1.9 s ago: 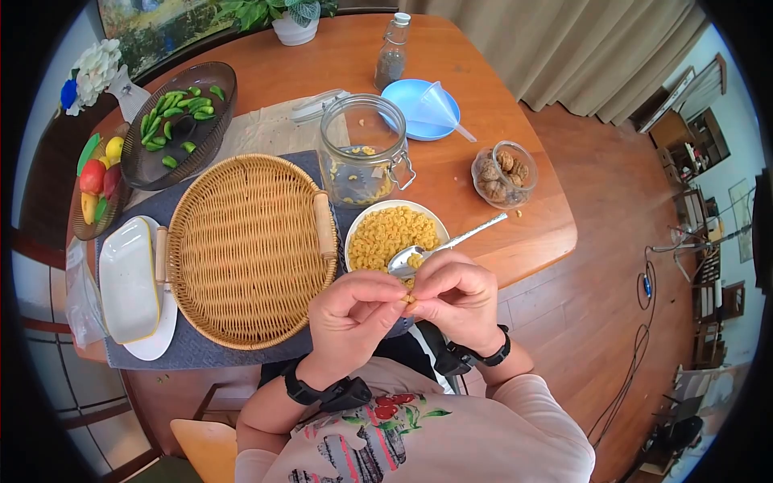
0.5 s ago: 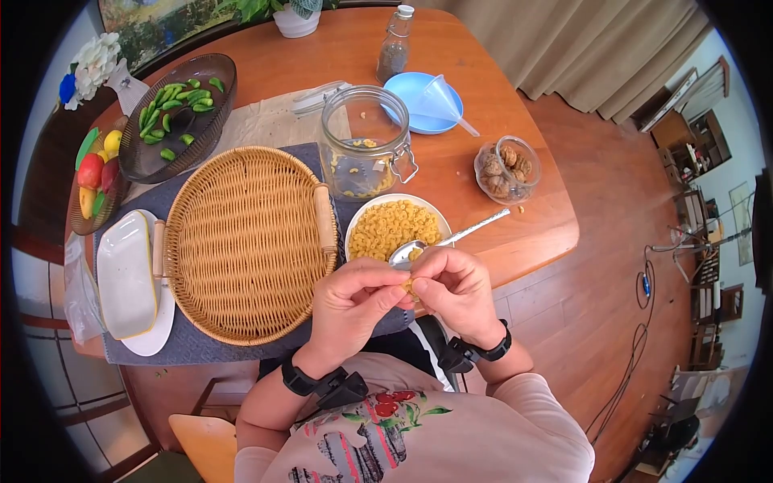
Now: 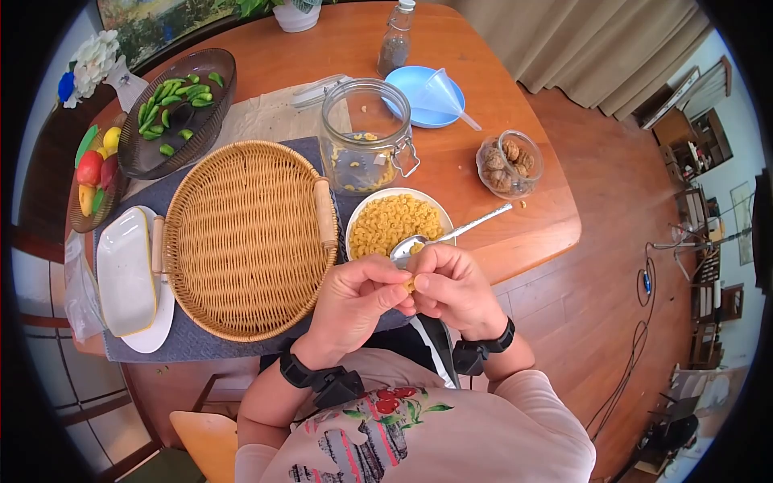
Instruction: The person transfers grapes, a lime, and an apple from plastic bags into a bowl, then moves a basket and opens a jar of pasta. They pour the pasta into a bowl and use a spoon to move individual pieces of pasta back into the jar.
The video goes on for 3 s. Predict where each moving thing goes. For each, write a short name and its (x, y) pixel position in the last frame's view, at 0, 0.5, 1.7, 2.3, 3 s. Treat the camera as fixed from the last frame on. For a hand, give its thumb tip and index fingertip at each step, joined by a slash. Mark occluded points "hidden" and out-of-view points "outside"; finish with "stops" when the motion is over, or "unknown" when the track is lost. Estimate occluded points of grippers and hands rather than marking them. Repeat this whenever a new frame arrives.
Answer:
right hand: (418, 276)/(424, 283) (420, 274)/(424, 283) (422, 279)/(420, 290) (421, 284)/(413, 287) (411, 300)/(403, 288)

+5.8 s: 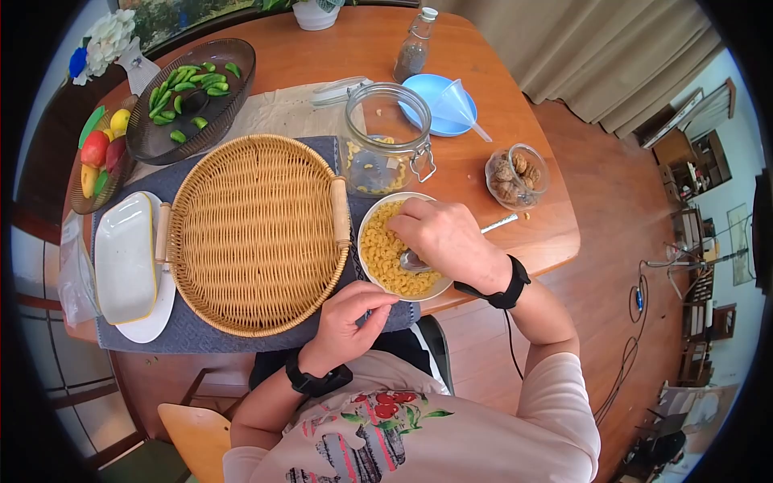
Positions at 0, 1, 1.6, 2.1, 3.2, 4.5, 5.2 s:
yellow macaroni piece: hidden (388, 289) (393, 295) (394, 295) (393, 283) (398, 295) (399, 302)
left hand: (386, 305)/(394, 298) (378, 294)/(379, 280) (386, 301)/(386, 286) (391, 302)/(391, 287) (382, 291)/(385, 279) (390, 303)/(391, 292) (393, 306)/(398, 294)
right hand: (414, 244)/(401, 226) (395, 298)/(398, 286) (398, 308)/(401, 293) (399, 305)/(398, 294) (402, 288)/(399, 283) (404, 295)/(411, 301) (405, 302)/(399, 299)

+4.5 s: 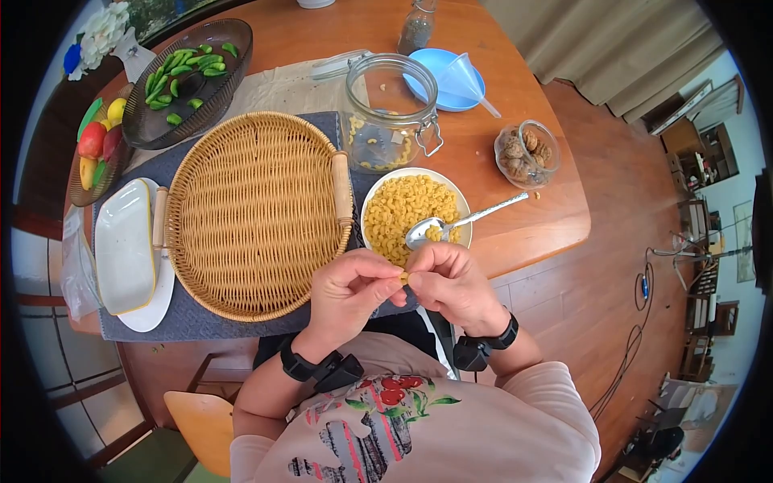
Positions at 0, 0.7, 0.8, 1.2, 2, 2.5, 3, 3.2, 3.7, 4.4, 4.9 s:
metal spoon: (463, 221) (463, 221) (463, 221) (463, 221) (463, 221) (463, 221) (463, 221) (463, 221) (463, 221) (463, 221) (490, 250)
right hand: (410, 276)/(417, 282) (410, 283)/(404, 281) (409, 286)/(402, 279) (409, 291)/(403, 281) (428, 96)/(430, 87) (397, 232)/(382, 203) outside outside (517, 467)/outside (511, 212)/(494, 200) (509, 237)/(501, 233)

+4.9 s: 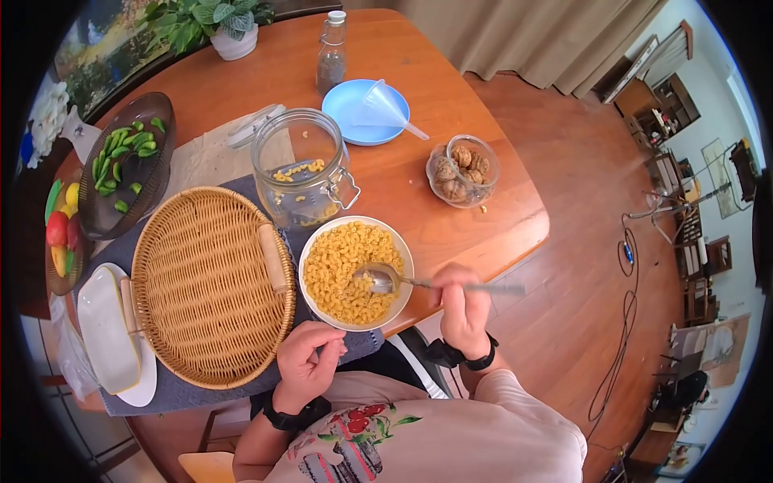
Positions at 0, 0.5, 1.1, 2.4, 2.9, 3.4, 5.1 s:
metal spoon: (432, 285) (462, 293) (446, 290) (465, 264) (452, 259) (454, 242) (457, 253)
right hand: (445, 272)/(437, 269) (467, 307)/(463, 294) (430, 297)/(439, 292) (490, 264)/(474, 263) (485, 250)/(467, 254) (502, 233)/(481, 235) (480, 254)/(461, 251)

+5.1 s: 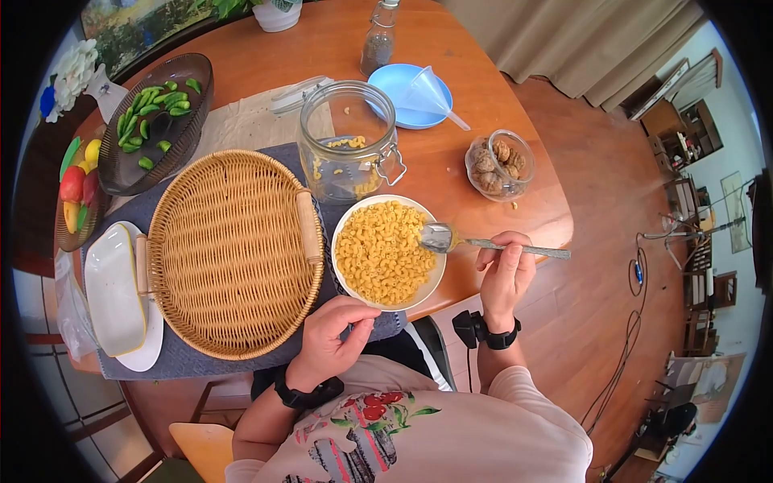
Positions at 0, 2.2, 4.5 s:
metal spoon: (489, 244) (501, 249) (472, 244)
right hand: (515, 246)/(496, 241) (535, 248)/(510, 245) (512, 235)/(492, 239)

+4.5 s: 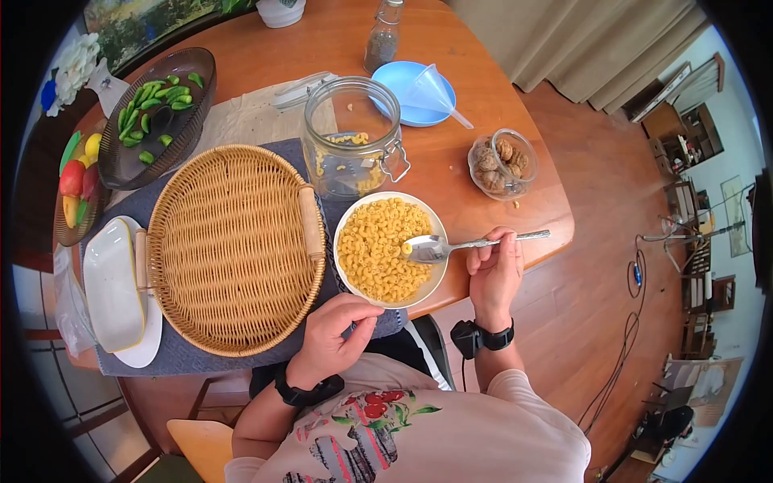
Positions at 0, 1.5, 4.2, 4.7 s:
metal spoon: (475, 243) (496, 242) (491, 240) (473, 150)
yellow macaroni piece: hidden hidden (424, 238) (385, 104)
right hand: (514, 234)/(494, 237) (518, 251)/(502, 239) (537, 233)/(515, 234) (518, 177)/(494, 150)

